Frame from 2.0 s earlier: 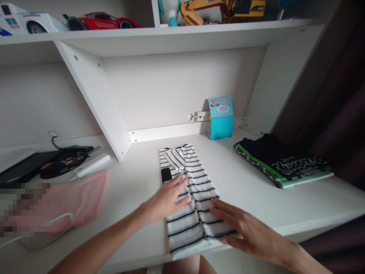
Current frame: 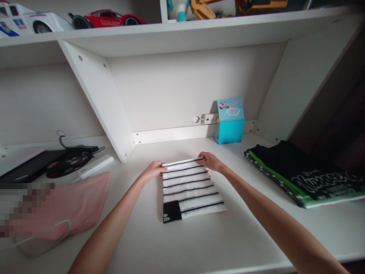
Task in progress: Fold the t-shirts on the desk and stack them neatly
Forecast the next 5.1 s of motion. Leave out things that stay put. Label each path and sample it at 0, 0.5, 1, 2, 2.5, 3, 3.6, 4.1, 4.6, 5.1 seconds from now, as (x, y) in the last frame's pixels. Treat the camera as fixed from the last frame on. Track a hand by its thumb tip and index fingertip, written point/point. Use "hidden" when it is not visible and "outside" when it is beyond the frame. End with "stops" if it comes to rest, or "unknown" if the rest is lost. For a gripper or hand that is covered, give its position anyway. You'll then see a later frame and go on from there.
white t-shirt with black stripes: (189, 188) (190, 182) (194, 191) (191, 192) (189, 194) (202, 204) (300, 154) (305, 161) (311, 169) (311, 169)
pink t-shirt with lettering: (68, 205) (68, 205) (68, 205) (68, 205) (68, 205) (68, 205) (68, 205) (68, 205) (62, 209) (185, 178)
left hand: (169, 170)/(167, 170) (173, 162)/(171, 159) (164, 175)/(170, 173) (163, 176)/(163, 176) (170, 185)/(167, 180) (187, 205)/(183, 191) (287, 157)/(269, 130) (241, 183)/(232, 163) (106, 182)/(104, 182) (187, 193)/(188, 195)
right hand: (198, 162)/(199, 160) (202, 155)/(203, 152) (217, 175)/(207, 171) (196, 162)/(196, 161) (201, 176)/(205, 174) (221, 185)/(217, 182) (324, 138)/(319, 126) unknown

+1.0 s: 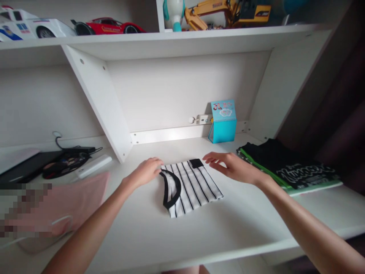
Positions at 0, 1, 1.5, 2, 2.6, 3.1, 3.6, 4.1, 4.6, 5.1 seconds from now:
white t-shirt with black stripes: (190, 186) (187, 189) (185, 190) (198, 198) (283, 150) (286, 156) (289, 162) stops
pink t-shirt with lettering: (66, 207) (66, 207) (66, 207) (66, 207) (66, 207) (66, 207) (62, 207) (181, 172) (188, 187) (196, 176)
left hand: (162, 171)/(168, 169) (161, 173)/(161, 173) (168, 180)/(165, 177) (184, 197)/(179, 185) (270, 152)/(255, 128) (233, 177)/(224, 160) (105, 180)/(103, 180) (183, 185)/(185, 186) (192, 160)/(187, 164) (159, 185)/(161, 180)
right hand: (210, 168)/(201, 165) (192, 160)/(192, 159) (196, 173)/(200, 170) (215, 179)/(211, 177) (302, 135)/(297, 124) unknown

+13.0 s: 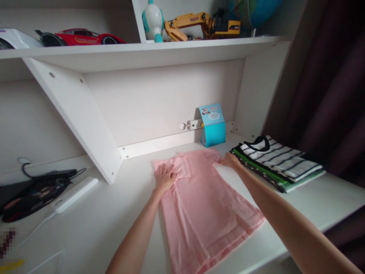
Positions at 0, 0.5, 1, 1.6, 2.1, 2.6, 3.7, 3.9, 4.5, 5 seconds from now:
pink t-shirt with lettering: (202, 204) (199, 212) (196, 214) (194, 213) (191, 205) (196, 200) (194, 156) (174, 169) (183, 186) (182, 192)
left hand: (174, 173)/(173, 165) (169, 170)/(166, 160) (169, 172)/(166, 161) (166, 167)/(169, 162) (186, 250)/(191, 220) (162, 202)/(162, 206) (171, 166)/(168, 158) (159, 164)/(160, 164) (154, 181)/(153, 185) (154, 179)/(152, 182)
right hand: (218, 158)/(220, 157) (185, 160)/(182, 156) (231, 212)/(225, 205) (233, 225)/(227, 230) unknown

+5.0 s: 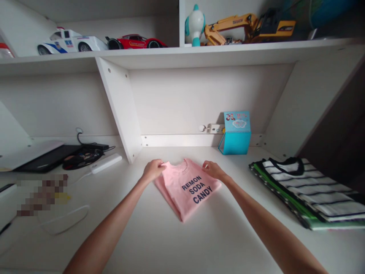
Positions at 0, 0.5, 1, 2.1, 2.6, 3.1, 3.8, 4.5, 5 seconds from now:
white t-shirt with black stripes: (315, 186) (315, 186) (315, 186) (315, 186) (315, 186) (243, 170) (72, 169) stops
pink t-shirt with lettering: (188, 187) (185, 190) (193, 198) (322, 178) (326, 186) (239, 152) (74, 193) (72, 209) (72, 209)
bundle of black and green t-shirts: (298, 205) (298, 205) (298, 205) (298, 205) (298, 205) (255, 176) (115, 163) (116, 162) (101, 172)
dark gray t-shirt: hidden hidden hidden hidden hidden (260, 185) (156, 160) stops
left hand: (165, 168)/(163, 170) (157, 179)/(155, 178) (167, 197)/(166, 187) (299, 189)/(296, 179) (247, 222)/(247, 215) (162, 200)/(165, 191) (108, 189)/(89, 181) (150, 167)/(151, 166) (105, 171)/(102, 167)
right hand: (202, 169)/(203, 169) (200, 169)/(199, 169) (210, 184)/(211, 185) (354, 184)/(347, 183) unknown

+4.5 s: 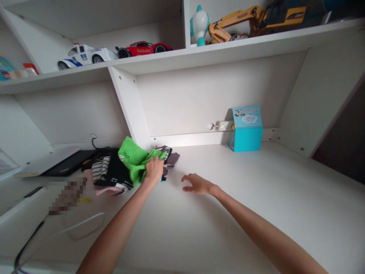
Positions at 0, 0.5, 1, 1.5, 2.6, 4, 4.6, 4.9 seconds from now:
bundle of black and green t-shirts: (132, 162) (122, 171) (134, 169) stops
dark gray t-shirt: (170, 158) (170, 158) (154, 179) (185, 155) (230, 164) (234, 176) (254, 178) (225, 193)
left hand: (163, 166)/(164, 165) (122, 171)/(119, 168) (160, 181)/(164, 182) (176, 111)/(176, 115) (176, 109)/(177, 112) (173, 183)/(178, 179) (186, 103)/(187, 105) (200, 147)/(196, 137)
right hand: (183, 190)/(181, 183) (185, 192)/(182, 186) (183, 195)/(180, 189) (193, 173)/(194, 159) (267, 93)/(267, 94) unknown

